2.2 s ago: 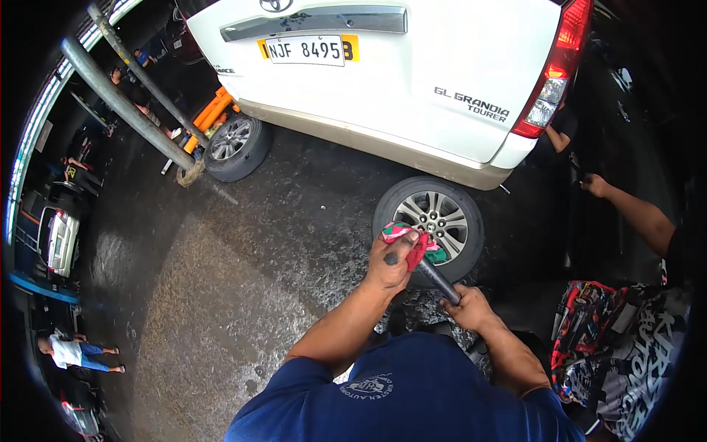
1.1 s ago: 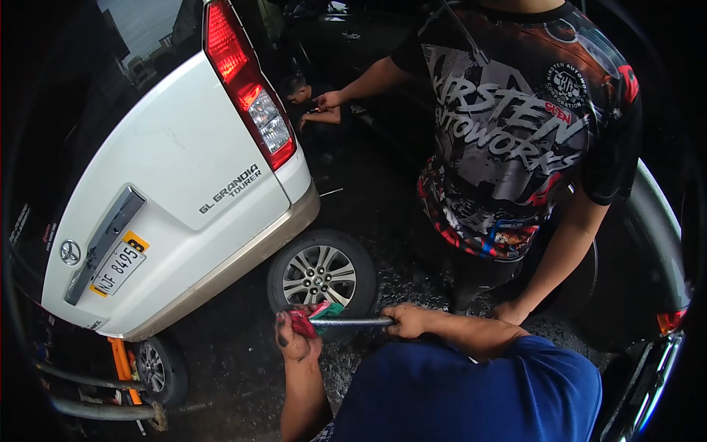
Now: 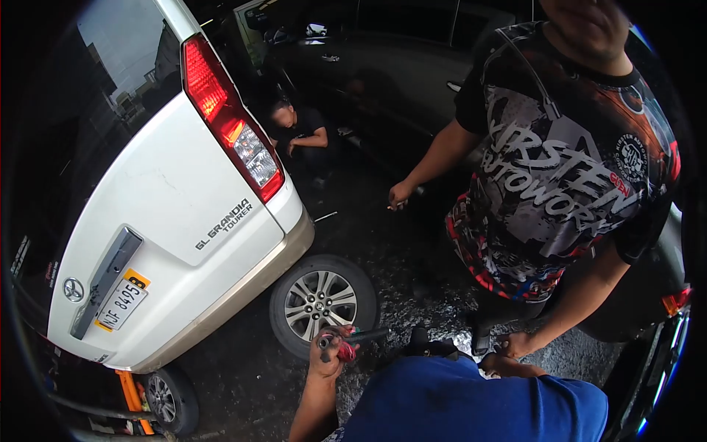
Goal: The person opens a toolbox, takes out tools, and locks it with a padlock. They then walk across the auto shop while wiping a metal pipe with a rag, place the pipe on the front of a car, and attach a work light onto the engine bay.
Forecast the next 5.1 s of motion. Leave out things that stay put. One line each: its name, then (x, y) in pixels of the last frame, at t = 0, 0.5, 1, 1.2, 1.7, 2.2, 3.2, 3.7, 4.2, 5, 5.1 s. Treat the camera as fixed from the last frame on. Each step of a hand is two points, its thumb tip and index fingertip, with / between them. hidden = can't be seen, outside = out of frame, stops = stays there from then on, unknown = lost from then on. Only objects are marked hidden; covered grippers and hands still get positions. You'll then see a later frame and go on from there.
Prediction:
metal pipe: (356, 337) (384, 325) (393, 271) (425, 273) (451, 313) (495, 333) (540, 440) (580, 434) outside (615, 428) (620, 419)
red and green rag: (345, 346) (365, 336) (391, 278) (419, 261) (451, 303) (487, 356) (570, 412) (607, 414) outside (608, 441) (616, 431)
left hand: (341, 336)/(342, 333) (359, 326)/(362, 324) (394, 268)/(390, 269) (423, 250)/(422, 253) (451, 276)/(454, 283) (485, 362)/(498, 341) (579, 411)/(582, 405) (618, 405)/(620, 401) (618, 433)/(613, 435) (611, 441)/(609, 441) (619, 429)/(618, 429)
right hand: (473, 370)/(471, 366) (431, 309)/(436, 306) (441, 304)/(447, 303) (442, 297)/(451, 281) (454, 353)/(460, 342) (464, 378)/(473, 371) outside outside outside outside (602, 437)/(597, 439)

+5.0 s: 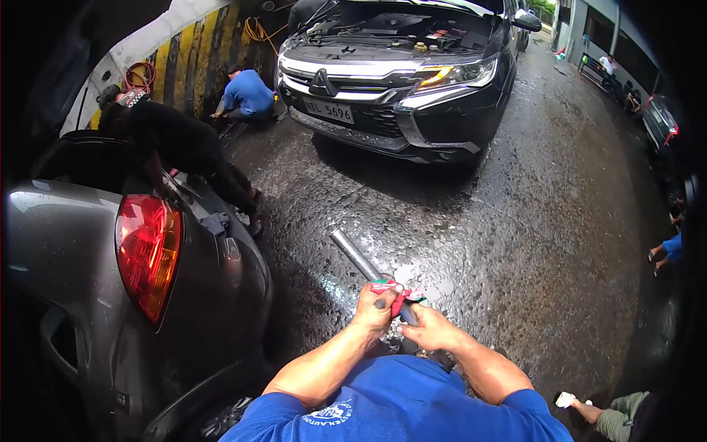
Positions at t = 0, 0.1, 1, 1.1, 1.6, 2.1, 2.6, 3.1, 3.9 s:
metal pipe: (373, 275) (355, 264) (276, 160) (272, 151) (256, 107) (243, 96) (231, 86) (220, 85) (177, 120)
red and green rag: (398, 296) (377, 279) (258, 153) (258, 146) (258, 97) (247, 91) (238, 86) (225, 85) (178, 111)
left hand: (401, 283)/(400, 287) (377, 263)/(376, 266) (252, 144)/(261, 143) (253, 137)/(262, 137) (256, 94)/(259, 94) (247, 87)/(247, 89) (237, 80)/(233, 89) (219, 83)/(220, 87) (177, 111)/(177, 112)
right hand: (399, 326)/(406, 313) (387, 312)/(395, 302) (307, 174)/(311, 170) (301, 164)/(306, 159) (280, 113)/(269, 107) (255, 100)/(254, 100) (235, 92)/(234, 90) (226, 83)/(227, 89) (189, 115)/(190, 117)

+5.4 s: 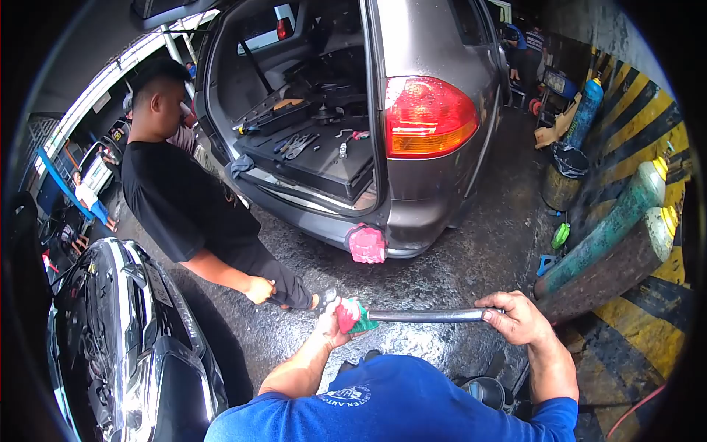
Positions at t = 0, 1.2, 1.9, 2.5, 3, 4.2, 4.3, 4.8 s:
metal pipe: (418, 316) (364, 317) (341, 335) (211, 350) (159, 377) (181, 258) (180, 249) (191, 220)
red and green rag: (353, 317) (321, 318) (289, 326) (248, 361) (182, 381) (190, 271) (187, 262) (191, 233)
left hand: (339, 294)/(358, 296) (314, 300)/(320, 302) (275, 313)/(273, 305) (232, 353)/(232, 346) (177, 375)/(172, 374) (187, 265)/(189, 265) (185, 254)/(187, 253) (191, 227)/(194, 227)
right hand: (485, 315)/(479, 304) (410, 311)/(414, 312) (390, 336)/(388, 338) (264, 360)/(257, 350) (216, 354)/(221, 346) (249, 288)/(253, 288) (250, 284)/(254, 285) (274, 230)/(278, 231)

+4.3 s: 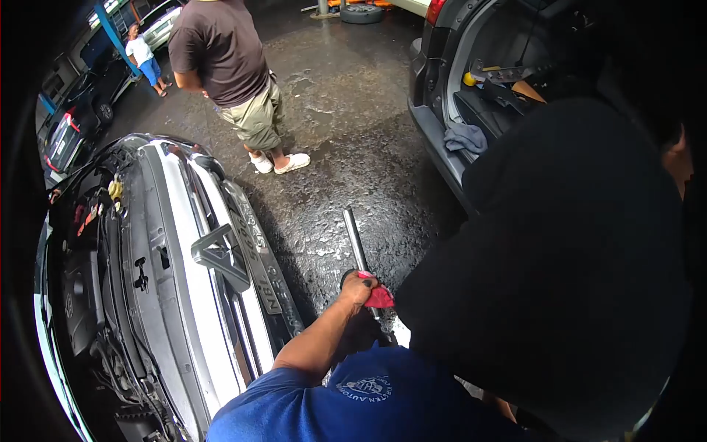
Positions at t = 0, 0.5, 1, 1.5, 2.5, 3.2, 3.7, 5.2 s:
metal pipe: (360, 259) (368, 186) (375, 134) (345, 78) (304, 12) (262, 10) outside outside
red and green rag: (378, 295) (373, 219) (356, 154) (335, 87) (297, 14) (265, 4) (251, 0) outside
left hand: (378, 279)/(377, 274) (375, 207)/(373, 205) (362, 146)/(362, 144) (340, 83)/(337, 83) (297, 13)/(300, 14) (271, 6)/(270, 8) (249, 0)/(249, 1) outside
right hand: (468, 356)/(467, 354) (508, 289)/(509, 290) (500, 269)/(503, 269) (432, 142)/(432, 147) (335, 19)/(341, 23) (273, 5)/(274, 6) outside outside

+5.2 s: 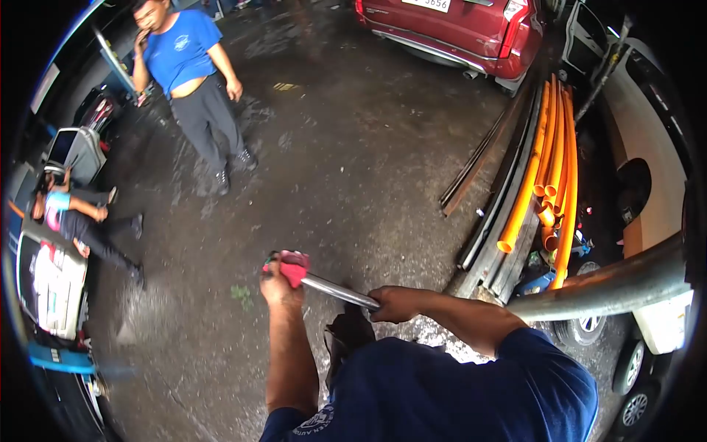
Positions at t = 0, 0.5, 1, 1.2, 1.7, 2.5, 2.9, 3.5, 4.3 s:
metal pipe: (334, 290) (366, 59) (319, 21) (313, 14) (304, 7) outside outside outside outside
red and green rag: (289, 267) (350, 82) (316, 36) (308, 27) (303, 12) outside outside outside outside
left hand: (275, 253)/(282, 254) (334, 69)/(348, 79) (320, 38)/(303, 33) (305, 29)/(289, 26) (305, 15)/(293, 11) (310, 1)/outside outside outside outside
right hand: (372, 316)/(374, 307) (353, 84)/(353, 80) (319, 33)/(324, 34) (309, 23)/(313, 27) (305, 11)/(308, 13) outside outside outside outside

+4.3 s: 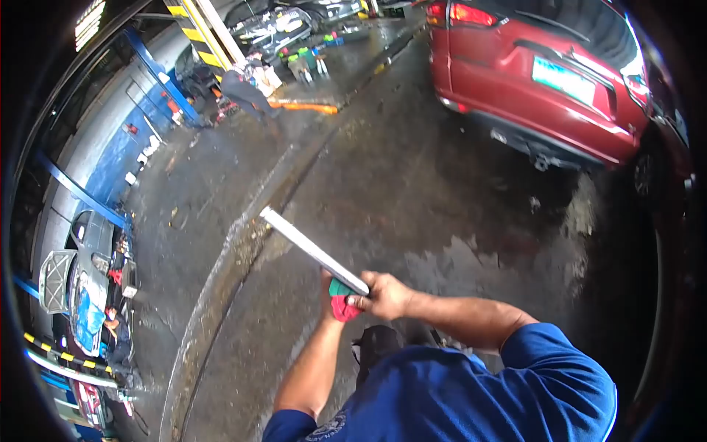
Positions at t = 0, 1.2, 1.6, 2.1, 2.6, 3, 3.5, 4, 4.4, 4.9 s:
metal pipe: (320, 256) (337, 39) (365, 33) (404, 25) (396, 14) (408, 7) (414, 4) (430, 9) (447, 14) (449, 9)
red and green rag: (344, 299) (333, 51) (362, 41) (395, 29) (395, 13) (405, 3) (406, 1) (414, 2) (424, 0) outside
left hand: (353, 279)/(347, 267) (338, 49)/(324, 41) (361, 39)/(353, 33) (396, 28)/(399, 30) (397, 13)/(396, 12) (406, 4)/(405, 2) (406, 1)/(405, 1) (413, 1)/(413, 1) outside outside
right hand: (353, 300)/(353, 285) (335, 48)/(337, 51) (361, 37)/(364, 42) (396, 28)/(399, 31) (398, 19)/(401, 20) (409, 9)/(411, 10) (420, 5)/(422, 7) (431, 9)/(433, 10) (445, 14)/(446, 16) (448, 8)/(449, 10)

